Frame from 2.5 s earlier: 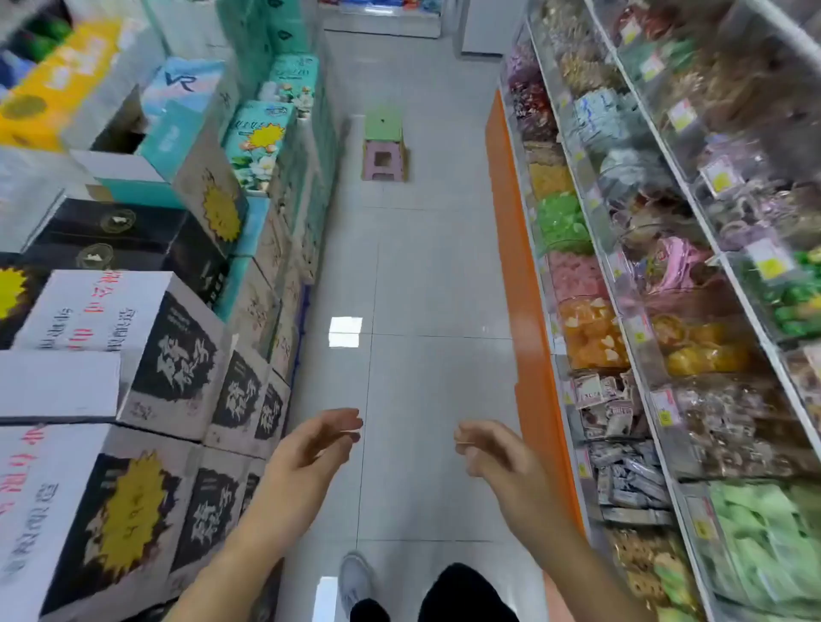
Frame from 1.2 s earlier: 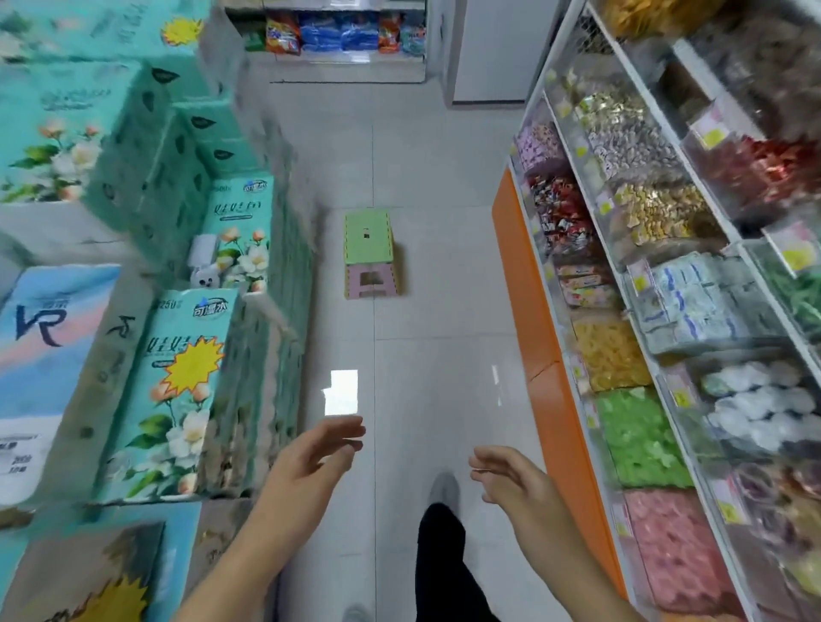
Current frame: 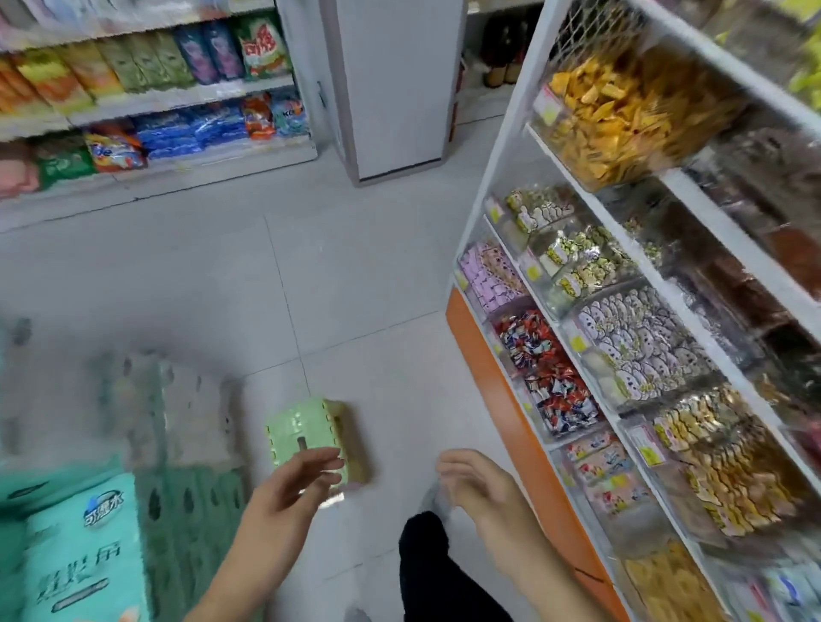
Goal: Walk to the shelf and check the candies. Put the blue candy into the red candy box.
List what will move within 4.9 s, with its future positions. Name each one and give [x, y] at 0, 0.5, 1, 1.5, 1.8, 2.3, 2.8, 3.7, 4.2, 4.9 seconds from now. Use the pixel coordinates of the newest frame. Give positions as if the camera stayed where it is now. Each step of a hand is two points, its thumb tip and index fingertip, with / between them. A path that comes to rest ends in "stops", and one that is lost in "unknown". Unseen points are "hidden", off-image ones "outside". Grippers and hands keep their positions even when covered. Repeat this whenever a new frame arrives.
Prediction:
blue and white wrapped candy: hidden hidden hidden hidden hidden hidden [543, 344] [551, 384] hidden hidden
left hand: [336, 481]/[344, 463] [476, 282]/[496, 274] [514, 329]/[529, 327] [514, 341]/[529, 337] [491, 349]/[505, 347] [509, 342]/[522, 339] [529, 351]/[536, 351] [529, 349]/[536, 350] [528, 361]/[545, 353] [534, 345]/[538, 343]
right hand: [449, 484]/[439, 466] [532, 328]/[527, 322] [537, 366]/[558, 366] [534, 369]/[554, 365] [521, 391]/[541, 388] [533, 386]/[550, 383] [542, 371]/[550, 362] [546, 386]/[561, 375] [542, 386]/[552, 372] [539, 380]/[550, 368]

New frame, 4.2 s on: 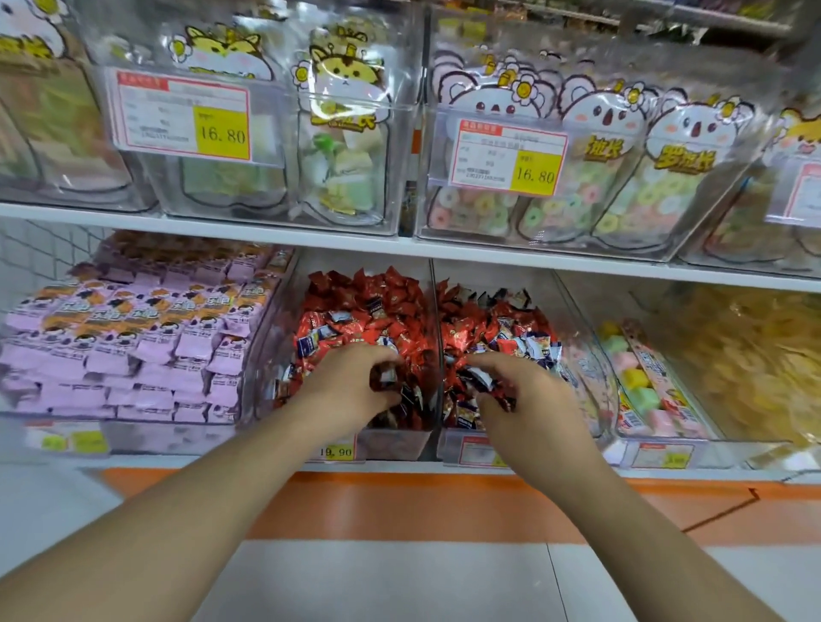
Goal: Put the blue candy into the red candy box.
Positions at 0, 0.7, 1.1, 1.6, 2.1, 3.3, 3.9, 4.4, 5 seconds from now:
blue and white wrapped candy: [387, 376] [386, 358] [468, 371] hidden hidden hidden hidden hidden hidden
blue and white wrapped candy: hidden hidden hidden hidden [445, 372] [433, 370] [492, 394] hidden hidden
blue and white wrapped candy: hidden hidden hidden hidden hidden hidden hidden [416, 401] [445, 378]
left hand: [404, 396]/[405, 353] [386, 356]/[390, 343] [420, 363]/[424, 351] [402, 406]/[407, 398] [431, 371]/[434, 366] [419, 358]/[422, 353] [407, 394]/[429, 379] [393, 392]/[416, 389] [433, 385]/[433, 371]
right hand: [488, 394]/[466, 354] [475, 390]/[460, 353] [465, 377]/[462, 351] [504, 398]/[499, 362] [436, 385]/[430, 359] [439, 380]/[440, 359] [513, 391]/[500, 375] [501, 396]/[483, 389] [440, 384]/[435, 365]

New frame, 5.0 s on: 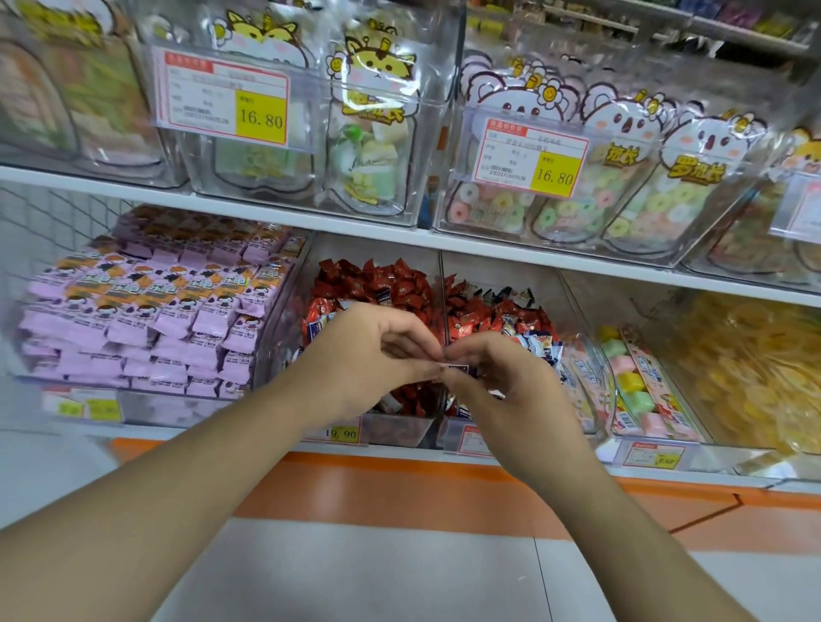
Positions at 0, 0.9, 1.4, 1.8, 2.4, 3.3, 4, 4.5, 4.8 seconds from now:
blue and white wrapped candy: hidden [398, 380] [502, 357] hidden hidden hidden hidden hidden hidden
blue and white wrapped candy: hidden hidden hidden hidden hidden hidden hidden [388, 402] [397, 373]
left hand: [440, 373]/[441, 360] [403, 381]/[405, 377] [417, 340]/[424, 337] [293, 331]/[302, 293] [288, 331]/[303, 293] [370, 394]/[371, 359] [418, 362]/[413, 348] [390, 389]/[404, 374] [398, 370]/[399, 365]
right hand: [448, 373]/[444, 354] [517, 382]/[503, 367] [490, 372]/[493, 325] [400, 384]/[389, 341] [331, 380]/[323, 368] [499, 364]/[487, 343] [415, 381]/[412, 350] [510, 389]/[515, 355] [482, 374]/[481, 341]

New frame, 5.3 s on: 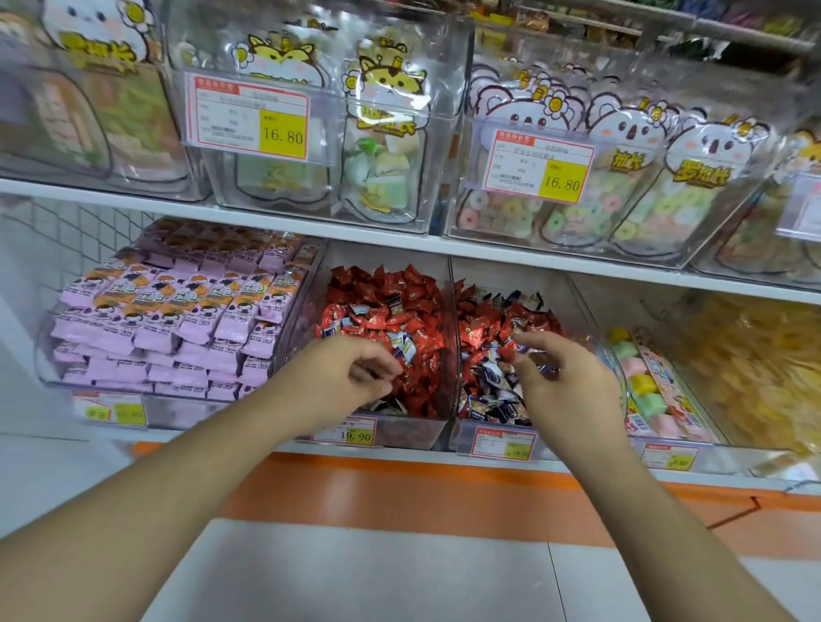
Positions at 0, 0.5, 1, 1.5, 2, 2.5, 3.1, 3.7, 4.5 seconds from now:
blue and white wrapped candy: hidden hidden [399, 408] [484, 364] hidden hidden hidden hidden hidden
blue and white wrapped candy: hidden hidden hidden hidden hidden [414, 373] [539, 360] hidden hidden
left hand: [390, 387]/[403, 375] [396, 414]/[419, 406] [395, 411]/[407, 400] [432, 370]/[428, 362] [401, 428]/[412, 401] [406, 374]/[419, 361] [381, 359]/[390, 348] [397, 394]/[405, 394] [395, 350]/[406, 342]
right hand: [521, 352]/[513, 337] [519, 366]/[505, 361] [514, 371]/[499, 362] [498, 359]/[493, 352] [513, 375]/[498, 362] [445, 396]/[429, 356] [528, 368]/[528, 332] [517, 379]/[502, 361] [514, 378]/[517, 339]

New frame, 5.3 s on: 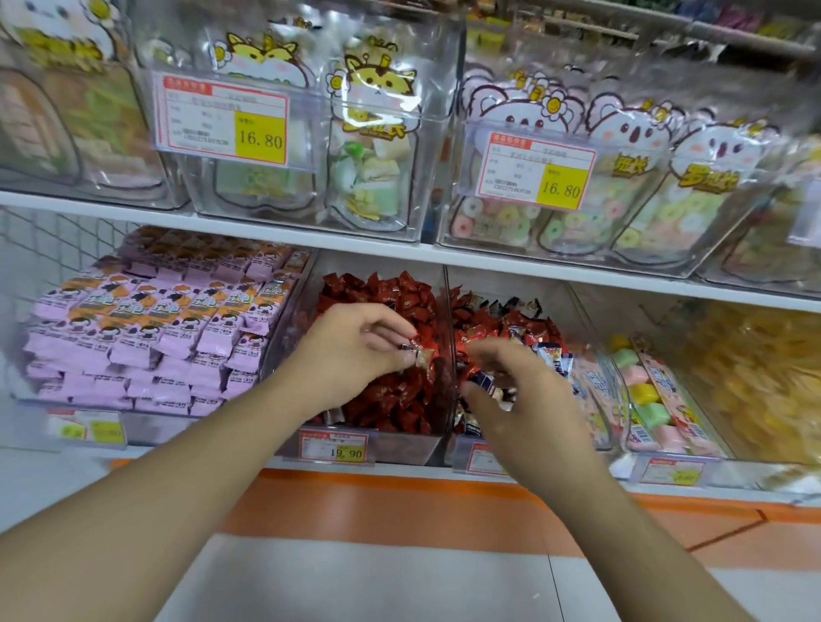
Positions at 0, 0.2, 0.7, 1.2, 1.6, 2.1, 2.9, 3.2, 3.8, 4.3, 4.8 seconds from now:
blue and white wrapped candy: [418, 355] [456, 373] hidden hidden hidden hidden hidden hidden hidden hidden hidden
blue and white wrapped candy: hidden hidden hidden hidden [394, 367] [405, 353] [447, 366] [499, 375] hidden hidden hidden
blue and white wrapped candy: hidden hidden hidden hidden hidden hidden hidden hidden [390, 371] [432, 371] [505, 381]
left hand: [414, 361]/[414, 339] [446, 380]/[448, 351] [406, 361]/[402, 326] [395, 355]/[393, 359] [410, 381]/[407, 350] [400, 343]/[403, 340] [443, 362]/[440, 353] [407, 355]/[409, 350] [382, 375]/[391, 363] [427, 361]/[434, 357] [411, 361]/[420, 353]
right hand: [467, 384]/[465, 351] [471, 372]/[465, 375] [521, 377]/[503, 371] [521, 384]/[500, 377] [514, 389]/[491, 382] [496, 383]/[479, 370] [448, 388]/[456, 374] [507, 388]/[506, 355] [511, 396]/[501, 383] [468, 381]/[466, 351] [537, 383]/[527, 357]

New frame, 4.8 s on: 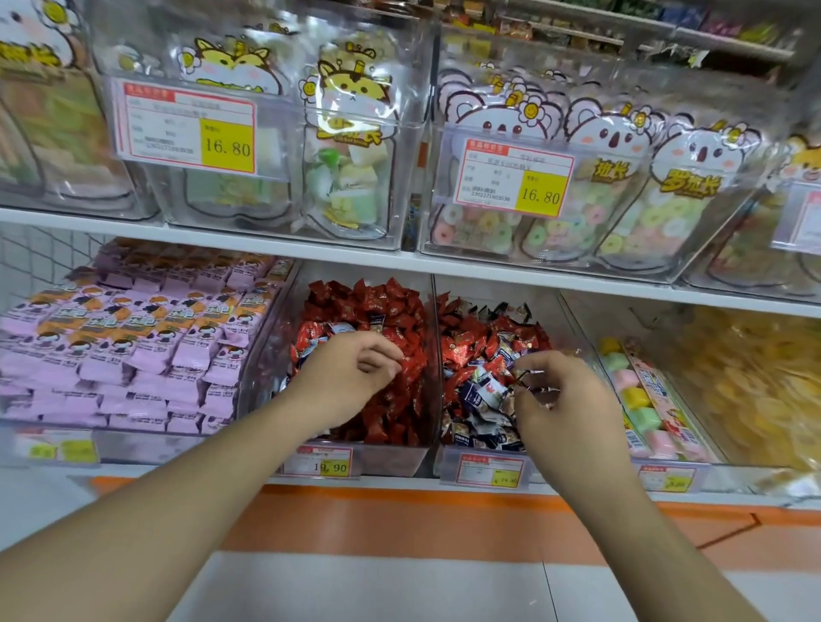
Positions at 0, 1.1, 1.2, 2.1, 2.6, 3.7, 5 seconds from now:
blue and white wrapped candy: hidden [390, 371] [413, 377] hidden hidden hidden hidden
blue and white wrapped candy: hidden hidden hidden hidden [359, 331] [325, 338] [340, 365]
left hand: [396, 370]/[406, 362] [385, 355]/[390, 356] [405, 363]/[408, 360] [290, 355]/[297, 314] [282, 348]/[297, 312] [278, 349]/[292, 312] [284, 355]/[295, 325]
right hand: [524, 391]/[513, 364] [484, 394]/[475, 370] [449, 395]/[449, 365] [360, 324]/[365, 295] [361, 340]/[345, 324] [317, 346]/[321, 326] [341, 369]/[327, 361]

